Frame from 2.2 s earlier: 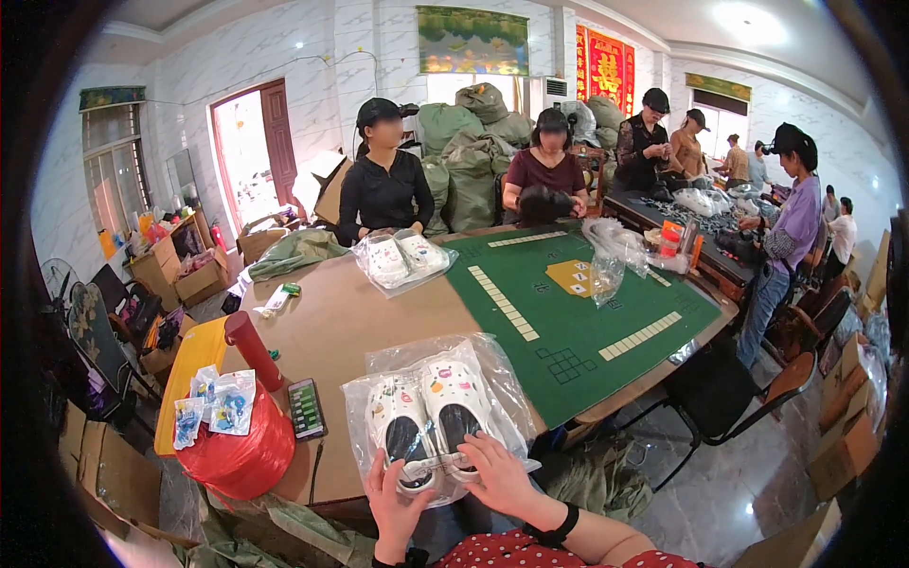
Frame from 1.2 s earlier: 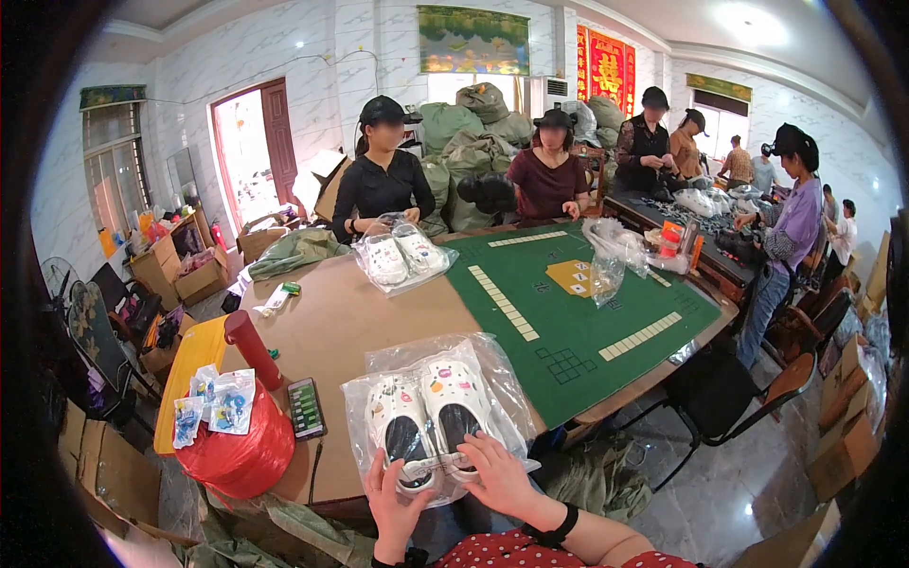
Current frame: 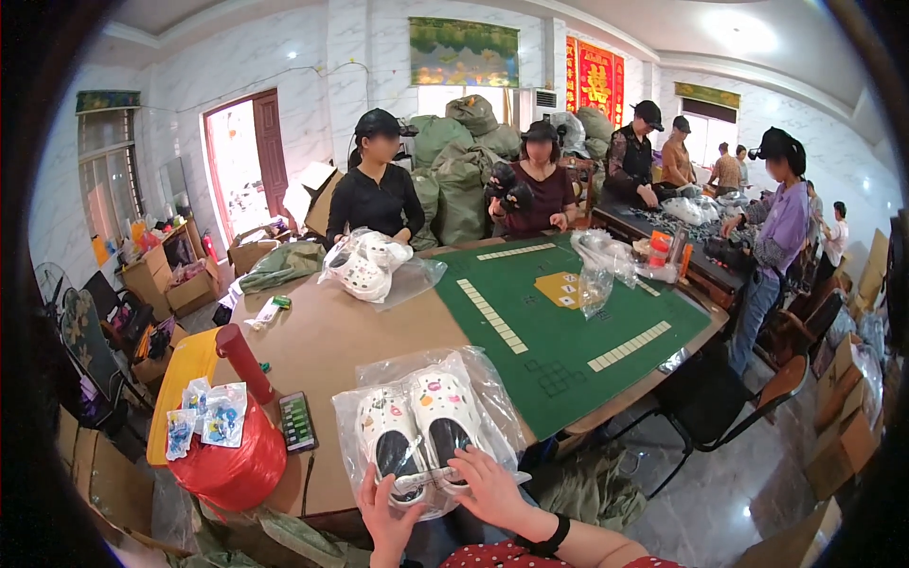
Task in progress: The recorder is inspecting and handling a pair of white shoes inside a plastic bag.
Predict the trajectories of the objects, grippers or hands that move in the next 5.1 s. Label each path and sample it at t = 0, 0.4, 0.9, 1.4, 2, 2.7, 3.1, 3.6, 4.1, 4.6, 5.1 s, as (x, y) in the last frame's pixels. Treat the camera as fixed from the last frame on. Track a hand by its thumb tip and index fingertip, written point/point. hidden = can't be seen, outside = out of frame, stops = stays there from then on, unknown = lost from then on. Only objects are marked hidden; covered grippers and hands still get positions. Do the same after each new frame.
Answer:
left hand: (426, 507)/(392, 480) (425, 505)/(387, 477) (420, 508)/(385, 480) (420, 505)/(385, 480) (421, 506)/(388, 481) (399, 475)/(371, 447) (392, 476)/(368, 447) (391, 479)/(369, 450) (390, 478)/(369, 450) (385, 475)/(360, 451) (387, 480)/(360, 448)
right hand: (458, 497)/(453, 461) (460, 493)/(453, 458) (456, 495)/(450, 460) (459, 493)/(452, 457) (457, 496)/(454, 460) (466, 456)/(483, 422) (468, 457)/(480, 423) (474, 456)/(481, 426) (475, 457)/(481, 426) (493, 435)/(487, 418) (482, 440)/(476, 423)

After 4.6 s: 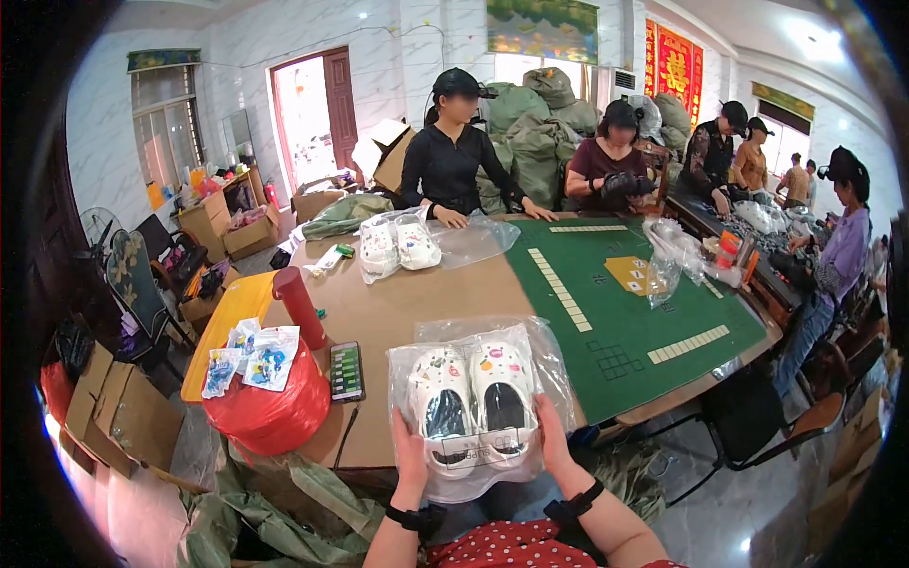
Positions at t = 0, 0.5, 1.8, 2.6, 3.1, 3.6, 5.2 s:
right hand: (544, 411)/(540, 393) (532, 414)/(528, 395) (521, 420)/(535, 370) (530, 414)/(536, 375) stops

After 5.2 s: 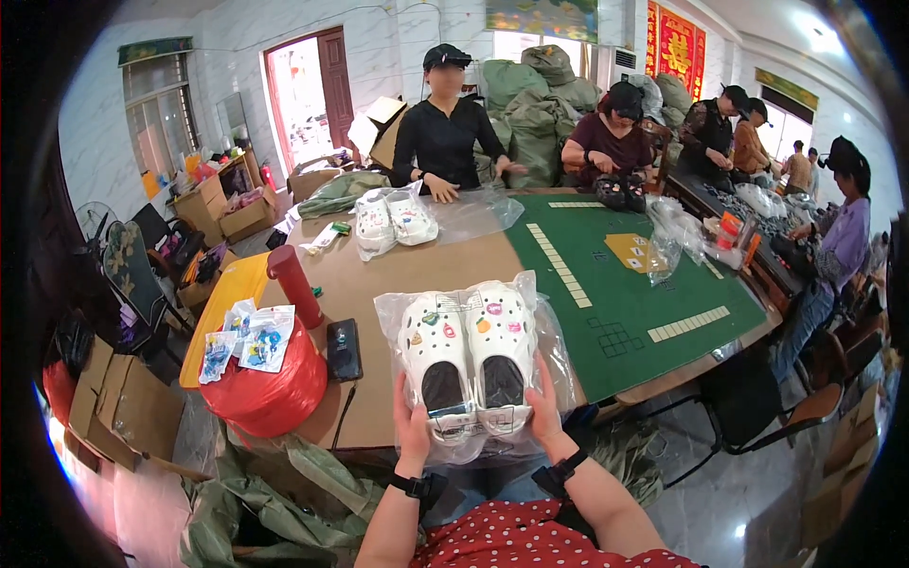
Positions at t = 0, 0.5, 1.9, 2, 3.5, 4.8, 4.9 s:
left hand: (421, 410)/(402, 374) (421, 407)/(404, 375) (418, 394)/(411, 369) (418, 395)/(411, 370) (410, 393)/(410, 372) unknown

